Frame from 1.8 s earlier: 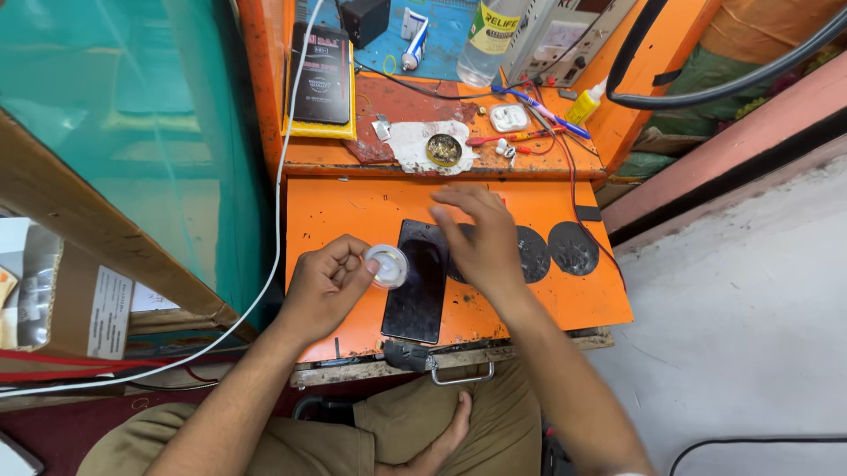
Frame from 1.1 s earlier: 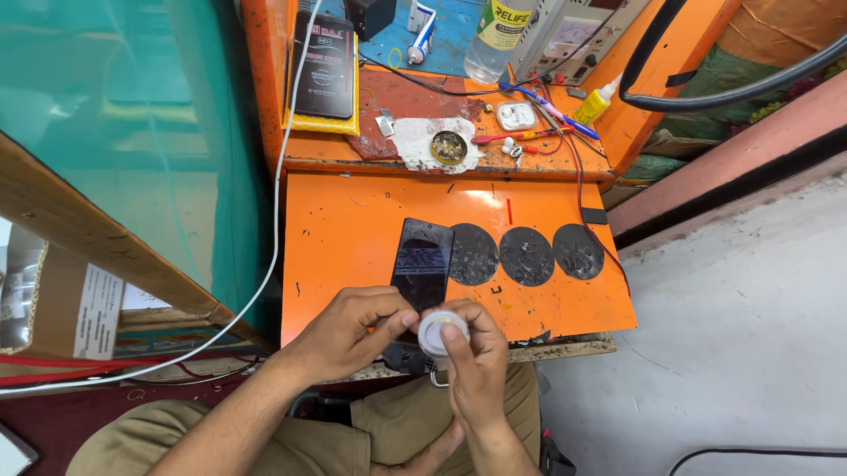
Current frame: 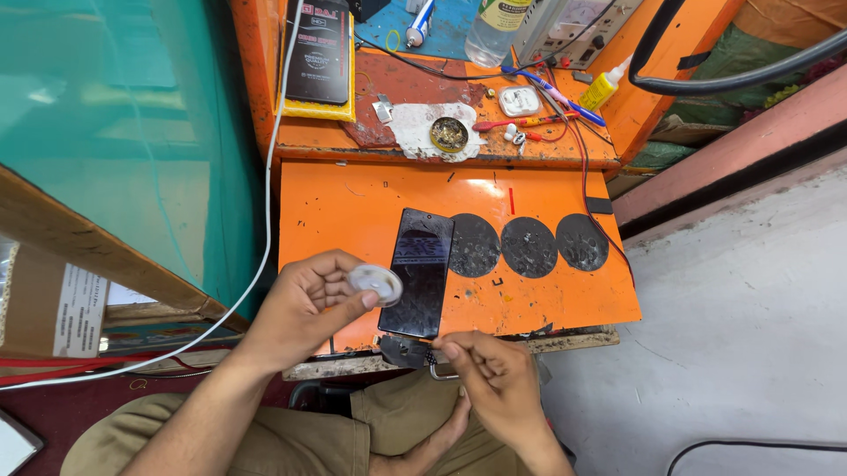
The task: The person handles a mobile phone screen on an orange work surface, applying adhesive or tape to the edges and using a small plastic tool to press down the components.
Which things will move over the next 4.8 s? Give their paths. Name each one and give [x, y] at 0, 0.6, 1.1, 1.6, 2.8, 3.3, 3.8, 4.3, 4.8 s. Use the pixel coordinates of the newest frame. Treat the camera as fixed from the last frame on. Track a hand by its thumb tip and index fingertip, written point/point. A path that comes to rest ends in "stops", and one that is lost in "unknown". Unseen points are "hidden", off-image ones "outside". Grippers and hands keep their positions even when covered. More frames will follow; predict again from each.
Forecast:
small white round plastic spool: [375, 284] [362, 366] [355, 278] [358, 264] [345, 247] [341, 247] [337, 242] [333, 238] [328, 233]
left hand: [374, 301]/[377, 289] [360, 381]/[390, 353] [388, 289]/[366, 267] [383, 269]/[374, 245] [373, 262]/[378, 235] [365, 257]/[371, 234] [371, 257]/[373, 233] [375, 263]/[374, 240] [348, 249]/[369, 227]
right hand: [453, 350]/[445, 345] [599, 338]/[585, 348] [428, 256]/[409, 244] [432, 243]/[413, 237] [424, 207]/[405, 202] [424, 208]/[405, 203] [443, 224]/[413, 204] [442, 255]/[417, 207] [440, 255]/[409, 206]

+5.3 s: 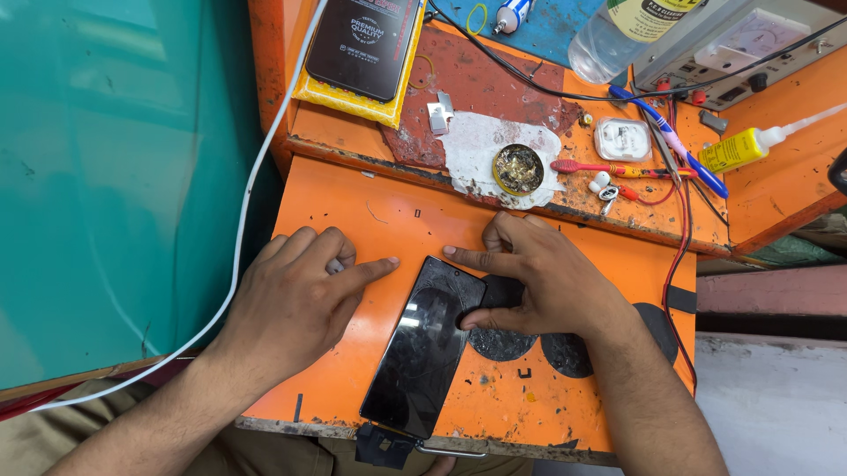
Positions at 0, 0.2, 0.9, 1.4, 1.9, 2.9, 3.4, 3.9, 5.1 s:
small white round plastic spool: [335, 267] [336, 271] [341, 285] [342, 285] [339, 279] [344, 279] [342, 279] [340, 281] [352, 277]
black phone screen with flex cable: [423, 346] [422, 348] [408, 344] [406, 347] [406, 347] [405, 347] [406, 348] [404, 348] [400, 362]
left hand: [360, 290]/[388, 266] [378, 324]/[389, 288] [375, 380]/[405, 286] [364, 375]/[395, 296] [367, 375]/[392, 282] [369, 371]/[397, 281] [372, 375]/[400, 281] [369, 373]/[398, 286] [368, 408]/[403, 289]
right hand: [471, 335]/[447, 255] [471, 335]/[448, 260] [464, 339]/[465, 276] [480, 281]/[470, 267] [475, 263]/[453, 248] [461, 263]/[457, 259] [482, 272]/[465, 262] [493, 327]/[473, 278] [475, 251]/[458, 241]

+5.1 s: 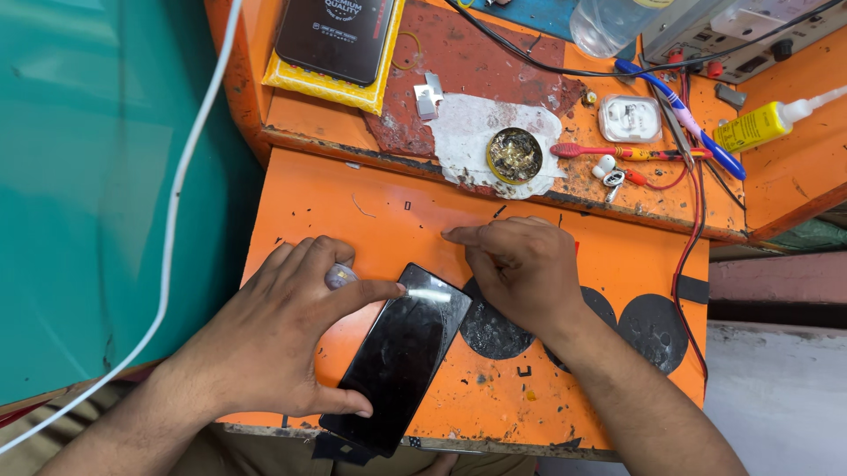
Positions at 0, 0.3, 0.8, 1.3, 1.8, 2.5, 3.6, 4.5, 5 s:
small white round plastic spool: [341, 276] [336, 262] [328, 258] [308, 250] [357, 330] [362, 250] [360, 235] [352, 236] [352, 234]
black phone screen with flex cable: [398, 360] [404, 347] [410, 351] [414, 356] [434, 351] [444, 345] [446, 340] [436, 348] [434, 346]
left hand: [361, 412]/[395, 288] [374, 398]/[390, 265] [376, 348]/[377, 268] [383, 357]/[365, 248] [411, 442]/[412, 327] [390, 291]/[417, 273] [392, 276]/[409, 253] [394, 285]/[398, 265] [391, 287]/[399, 261]
right hand: [472, 246]/[454, 235] [477, 239]/[454, 230] [470, 242]/[448, 233] [475, 273]/[451, 261] [452, 305]/[458, 293] [508, 266]/[483, 256] [510, 274]/[485, 255] [480, 443]/[477, 292] [492, 427]/[480, 307]

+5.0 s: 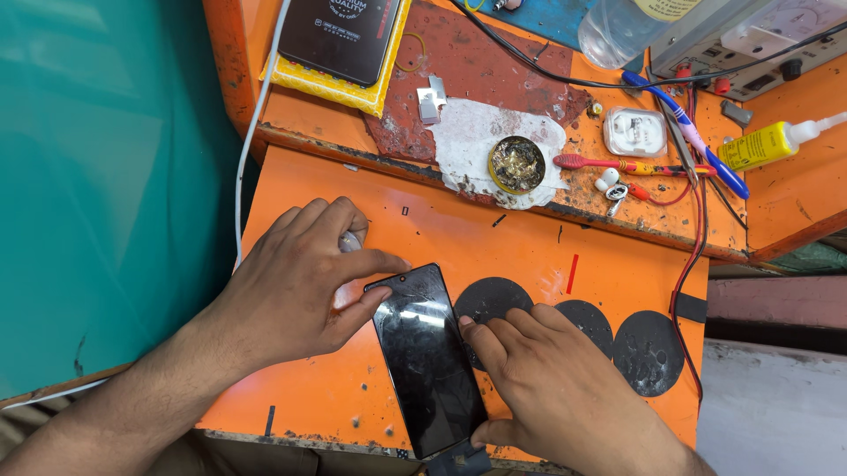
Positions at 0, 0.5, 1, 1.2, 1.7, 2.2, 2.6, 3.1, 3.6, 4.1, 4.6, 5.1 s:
small white round plastic spool: [349, 243] [344, 280] [337, 297] [334, 304] [314, 317] [336, 334] [331, 330] [335, 332] [322, 328] [328, 337] [332, 333] [314, 335]
black phone screen with flex cable: [427, 361] [407, 357] [402, 348] [396, 350] [409, 364] [421, 390] [417, 385] [424, 388] [433, 374] [429, 400] [436, 392] [425, 392]
left hand: [387, 299]/[396, 273] [395, 325]/[377, 263] [391, 323]/[359, 280] [382, 319]/[359, 279] [368, 322]/[372, 282] [389, 350]/[391, 302] [385, 347]/[384, 295] [387, 349]/[382, 293] [377, 346]/[374, 291] [372, 350]/[383, 300] [374, 348]/[384, 285] [353, 348]/[359, 282]
right hand: [483, 445]/[475, 321] [499, 392]/[500, 329] [397, 425]/[438, 310] [400, 412]/[444, 320] [451, 357]/[493, 339] [523, 288]/[497, 330] [442, 317]/[445, 316] [677, 250]/[645, 285] [826, 321]/outside [812, 353]/[846, 358] [725, 376]/outside [546, 316]/[584, 227]

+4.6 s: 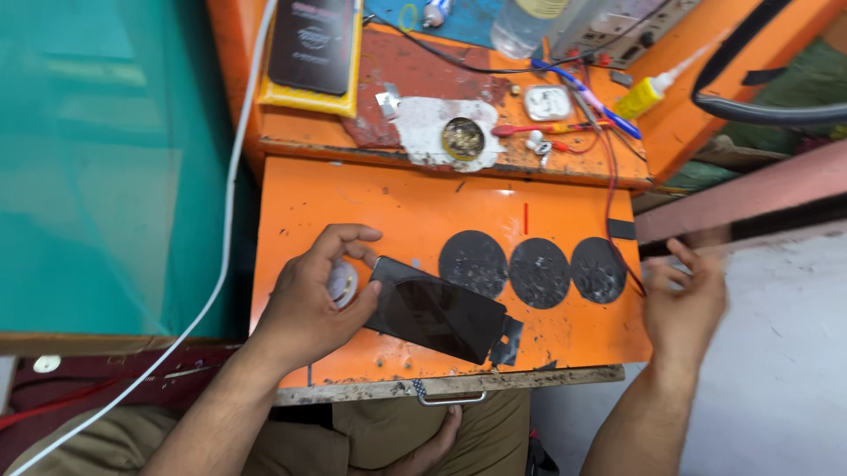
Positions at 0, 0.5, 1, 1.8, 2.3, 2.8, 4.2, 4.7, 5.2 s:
small white round plastic spool: [341, 284] [327, 288] [310, 273] [334, 278] [330, 270] [343, 260] [361, 187] [354, 183] [350, 186]
black phone screen with flex cable: [433, 309] [424, 311] [414, 298] [411, 276] [412, 279] [412, 279] [433, 270] stops
left hand: [377, 290]/[374, 239] [360, 293]/[354, 240] [357, 271]/[339, 227] [334, 290]/[345, 217] [339, 279]/[337, 215] [343, 259]/[352, 232] [384, 210]/[404, 200] [394, 222]/[394, 205] [394, 228]/[388, 213]
right hand: [651, 262]/[728, 236] [501, 231]/[512, 160] [382, 265]/[364, 239] [369, 311]/[368, 237] [426, 271]/[424, 274] [538, 179]/[526, 174] [452, 212]/[428, 201] [450, 211]/[430, 201] [462, 297]/[427, 223]

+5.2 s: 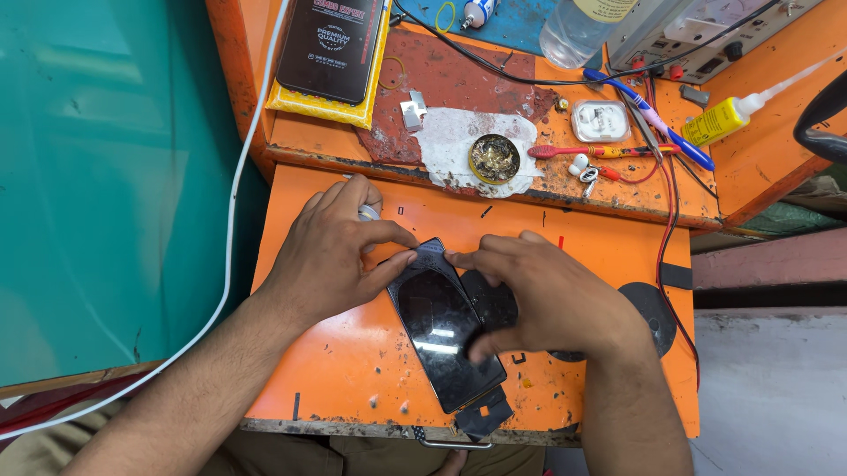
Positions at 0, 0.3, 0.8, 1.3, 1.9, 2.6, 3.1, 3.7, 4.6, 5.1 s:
small white round plastic spool: [369, 214] [350, 241] [328, 254] [316, 240] [317, 261] [303, 259] [304, 259] [309, 259] [319, 268] [306, 272]
black phone screen with flex cable: [445, 324] [438, 327] [435, 328] [430, 317] [431, 324] [427, 325] [427, 324] [429, 326] [424, 329] [421, 325]
left hand: [412, 265]/[408, 246] [380, 322]/[396, 259] [379, 320]/[378, 269] [370, 294]/[364, 251] [371, 294]/[348, 263] [365, 299]/[351, 272] [365, 296]/[343, 278] [371, 303]/[350, 265] [367, 306]/[358, 263] [363, 300]/[341, 274]
right hand: [479, 354]/[449, 262] [497, 373]/[442, 262] [489, 375]/[427, 261] [503, 375]/[434, 248] [494, 390]/[452, 258] [489, 391]/[452, 258] [491, 391]/[451, 258] [493, 392]/[459, 275] [484, 395]/[459, 295] [478, 393]/[453, 285]

